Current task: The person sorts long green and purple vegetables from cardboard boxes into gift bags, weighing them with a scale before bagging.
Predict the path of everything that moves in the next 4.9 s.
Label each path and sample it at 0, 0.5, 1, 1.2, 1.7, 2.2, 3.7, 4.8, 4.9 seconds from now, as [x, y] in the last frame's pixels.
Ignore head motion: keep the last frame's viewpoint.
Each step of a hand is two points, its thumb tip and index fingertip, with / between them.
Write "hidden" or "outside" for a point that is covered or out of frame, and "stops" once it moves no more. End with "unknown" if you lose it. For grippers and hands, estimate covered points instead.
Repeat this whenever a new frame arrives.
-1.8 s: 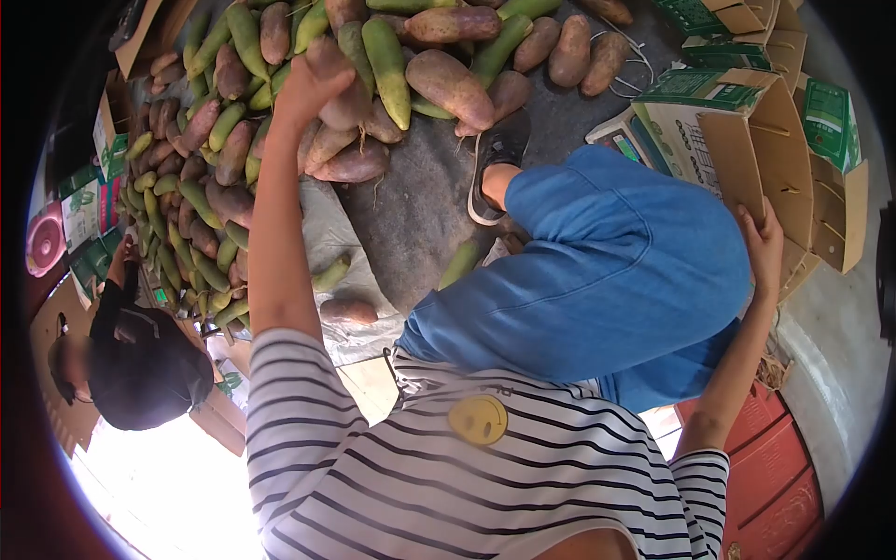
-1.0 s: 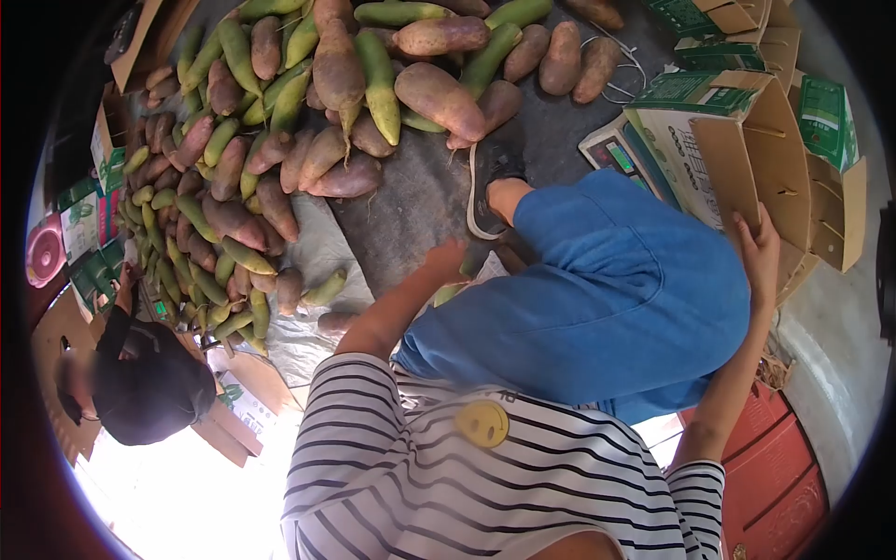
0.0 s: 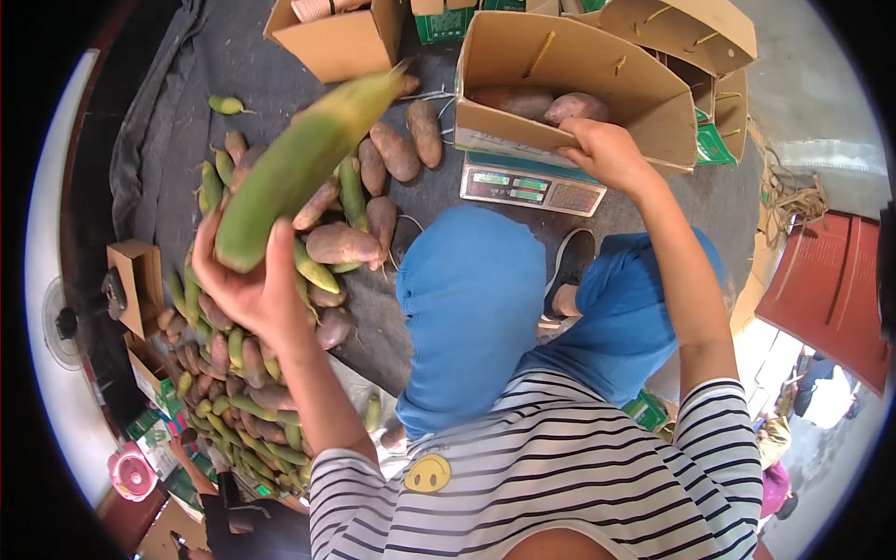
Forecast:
green and white cardboard gift bag: [574, 95] [560, 102] [578, 87] [584, 94] [611, 103] [629, 120] [715, 206] [681, 375] [681, 375]
long green vegetable: [301, 161] [513, 89] [513, 89] [513, 89] [513, 89] [513, 89] [513, 89] hidden hidden
long purple vegetable: [269, 268] [269, 268] [269, 268] [286, 267] [562, 73] [658, 158] [658, 158] hidden hidden
left hand: [275, 220]/[215, 212] [347, 179]/[316, 170] [285, 259]/[265, 274] [286, 270]/[288, 273] [543, 135]/[491, 49] [597, 161]/[597, 112] [681, 220]/[683, 218] [588, 213]/[589, 190] [596, 213]/[596, 191]
right hand: [565, 151]/[568, 137] [564, 152]/[569, 137] [568, 157]/[573, 140] [589, 169]/[594, 145] [663, 131]/[673, 140] [679, 122]/[679, 123] [735, 200]/[738, 199] [752, 316]/[755, 309] [753, 243]/[751, 233]

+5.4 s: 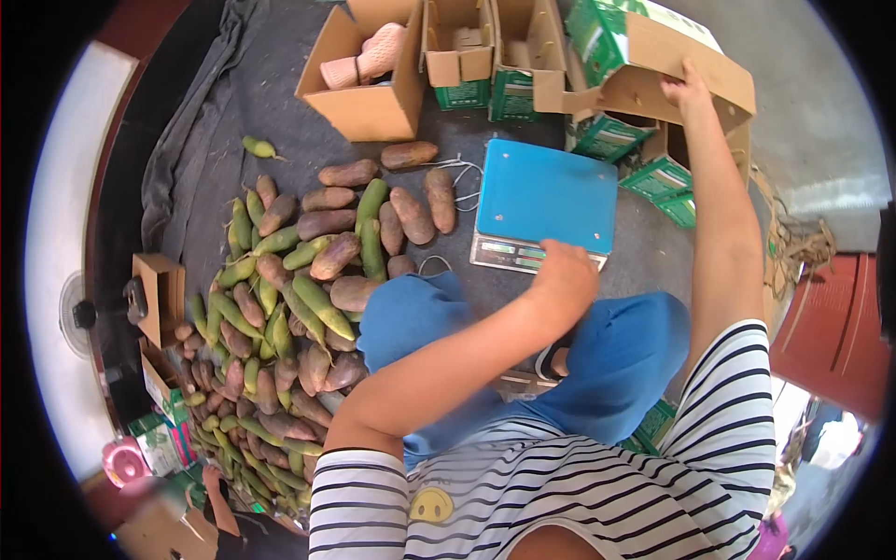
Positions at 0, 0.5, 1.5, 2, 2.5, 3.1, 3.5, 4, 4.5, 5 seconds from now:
green and white cardboard gift bag: [658, 67] [666, 105] [557, 184] [544, 176] [555, 172] [569, 166] [567, 167] [556, 176] [543, 181] [545, 174]
large purple vegetable: hidden hidden [355, 300] [355, 300] [374, 298] [378, 243] [603, 153] [559, 202] [527, 181] [527, 181]
left hand: [574, 280]/[576, 270] [584, 295]/[587, 274] [408, 272]/[390, 245] [367, 343]/[349, 333] [358, 307]/[365, 274] [409, 275]/[359, 228] [573, 193]/[575, 124] [551, 201]/[554, 171] [339, 305]/[315, 306] [349, 301]/[351, 309]
right hand: [683, 53]/[676, 57] [733, 161]/[730, 147] [596, 227]/[596, 215] [588, 217]/[591, 206] [590, 221]/[590, 209] [594, 223]/[600, 214] [594, 227]/[598, 216] [594, 231]/[592, 221] [587, 231]/[588, 220] [585, 227]/[589, 217]

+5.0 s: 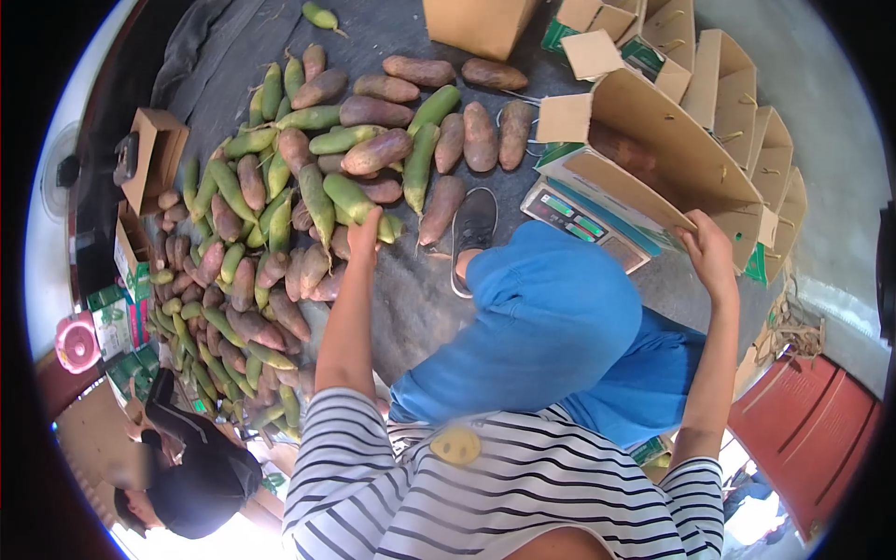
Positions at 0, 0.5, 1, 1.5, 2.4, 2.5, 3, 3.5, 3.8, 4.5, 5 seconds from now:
green and white cardboard gift bag: [658, 161] [676, 176] [678, 179] [664, 171] [679, 178] [679, 180] [687, 182] [676, 179] [675, 173] [682, 187] [687, 186]
long green vegetable: [353, 202] [492, 129] [672, 202] stops
long purple vegetable: [377, 151] [377, 151] [377, 151] [385, 145] [414, 218] [434, 175] [659, 161] [631, 180] stops
long purple vegetable: [441, 209] [441, 209] [441, 209] [441, 209] [441, 209] [441, 209] [439, 208] [437, 208] [437, 203] [490, 139] [672, 184]
left hand: [378, 207]/[374, 217] [517, 220]/[496, 156] [553, 169]/[547, 133] [387, 165]/[373, 129] [432, 224]/[419, 213] [461, 196]/[438, 171] [678, 173]/[690, 123] [439, 237]/[416, 220] [448, 234]/[418, 222] [515, 206]/[489, 159] [542, 186]/[533, 153]

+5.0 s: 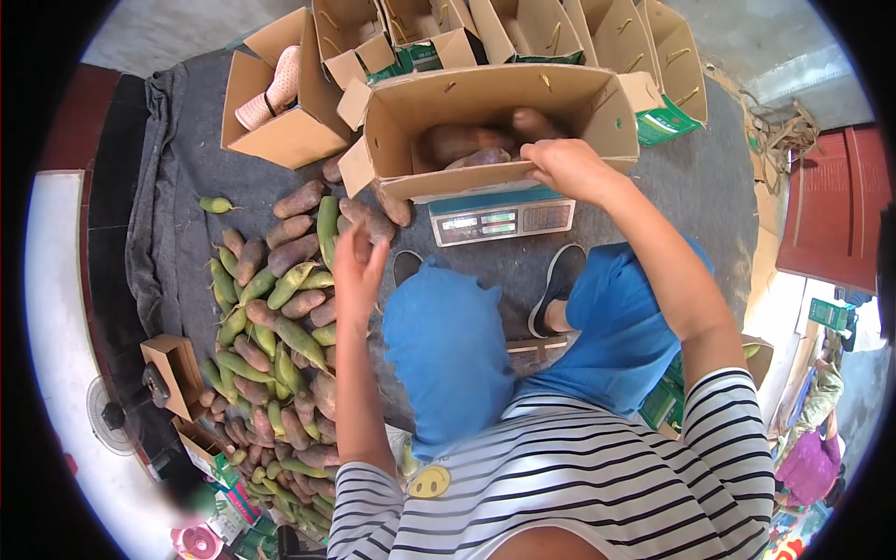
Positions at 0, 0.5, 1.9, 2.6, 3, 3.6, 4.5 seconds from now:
green and white cardboard gift bag: [497, 133] [501, 131] [470, 120] [496, 133] [494, 132] [480, 132] [481, 127]
long purple vegetable: [368, 218] [368, 218] [383, 238] [333, 245] [515, 142] stops
left hand: [383, 243]/[362, 225] [402, 316]/[390, 307] [379, 237]/[362, 219] [341, 271]/[303, 241] [391, 183]/[351, 152] [386, 322]/[371, 319] [360, 273]/[365, 281]

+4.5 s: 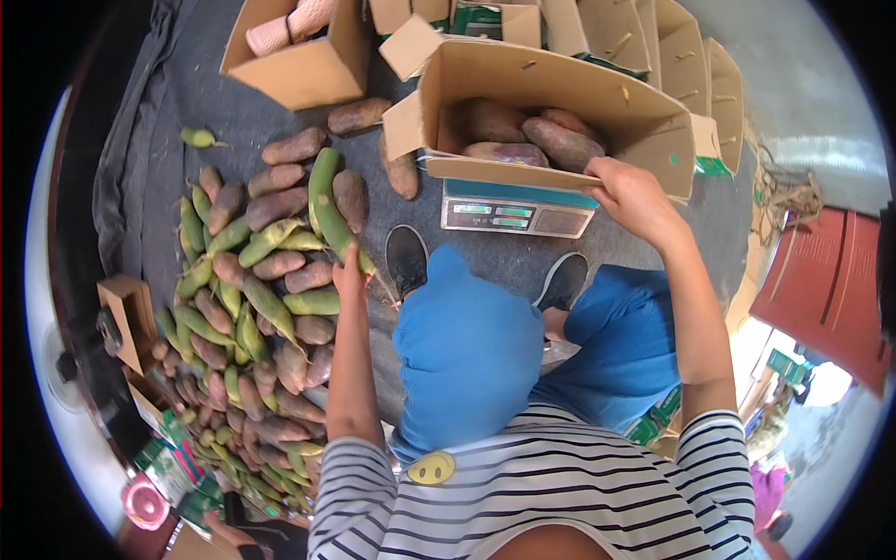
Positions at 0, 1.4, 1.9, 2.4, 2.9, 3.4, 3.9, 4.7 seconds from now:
green and white cardboard gift bag: [553, 123] [570, 156] [573, 152] [550, 127] [686, 225] [702, 338] [711, 348] [701, 353]
green and white cardboard gift bag: [722, 109] [722, 109] [722, 109] [722, 109] [722, 109] [722, 109] [722, 109] [727, 128]
long green vegetable: [337, 231] [523, 120] [734, 349] stops
left hand: [352, 244]/[355, 252] [562, 205]/[568, 160] [551, 197]/[554, 171] [548, 194]/[556, 177] [685, 254]/[688, 253] [755, 310]/[768, 300] [645, 260]/[653, 238] [577, 272]/[579, 244]
right hand: [592, 192]/[594, 178] [597, 197]/[605, 168] [635, 134]/[637, 120] [602, 96]/[595, 87] [726, 238]/[726, 230] [711, 369]/[707, 374] [725, 376]/[735, 376] [707, 177]/[717, 181]

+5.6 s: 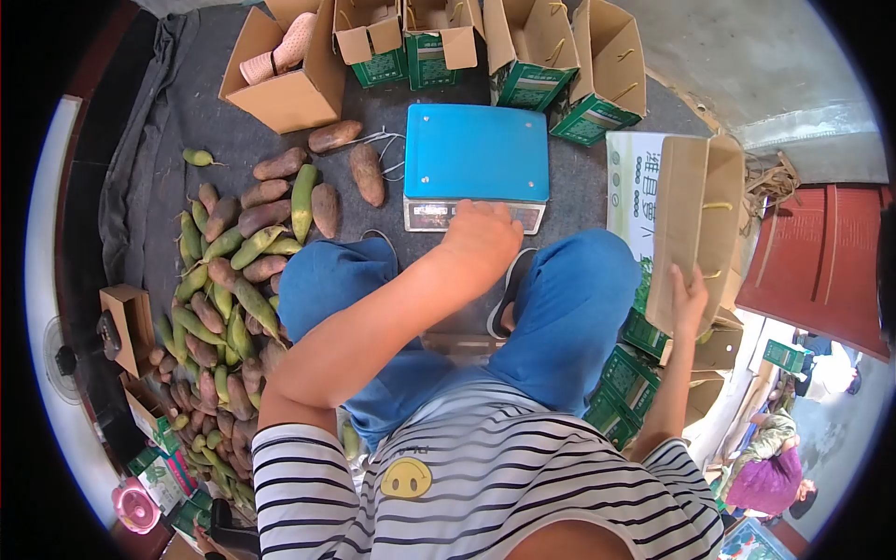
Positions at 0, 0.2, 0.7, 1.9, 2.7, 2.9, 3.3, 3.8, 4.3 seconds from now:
green and white cardboard gift bag: [675, 231] [629, 159] [500, 127] [484, 134] [484, 134] [484, 134] [484, 134] [492, 124] [480, 131]
long green vegetable: [255, 304] [255, 304] [255, 304] [255, 304] [253, 302] [257, 297] [276, 237] hidden hidden
left hand: [497, 254]/[499, 233] [502, 263]/[506, 241] [493, 254]/[497, 235] [278, 313]/[263, 305] [279, 318]/[265, 327] [284, 307]/[276, 319] [301, 272]/[305, 262] [345, 180]/[322, 155] [286, 357]/[269, 341]
right hand: [675, 267]/[683, 257] [674, 255]/[677, 236] [542, 166]/[532, 139] [180, 460]/[106, 408] [318, 342]/[291, 322] [319, 343]/[290, 322] [475, 158]/[470, 130] [493, 173]/[483, 159] [487, 173]/[480, 161]

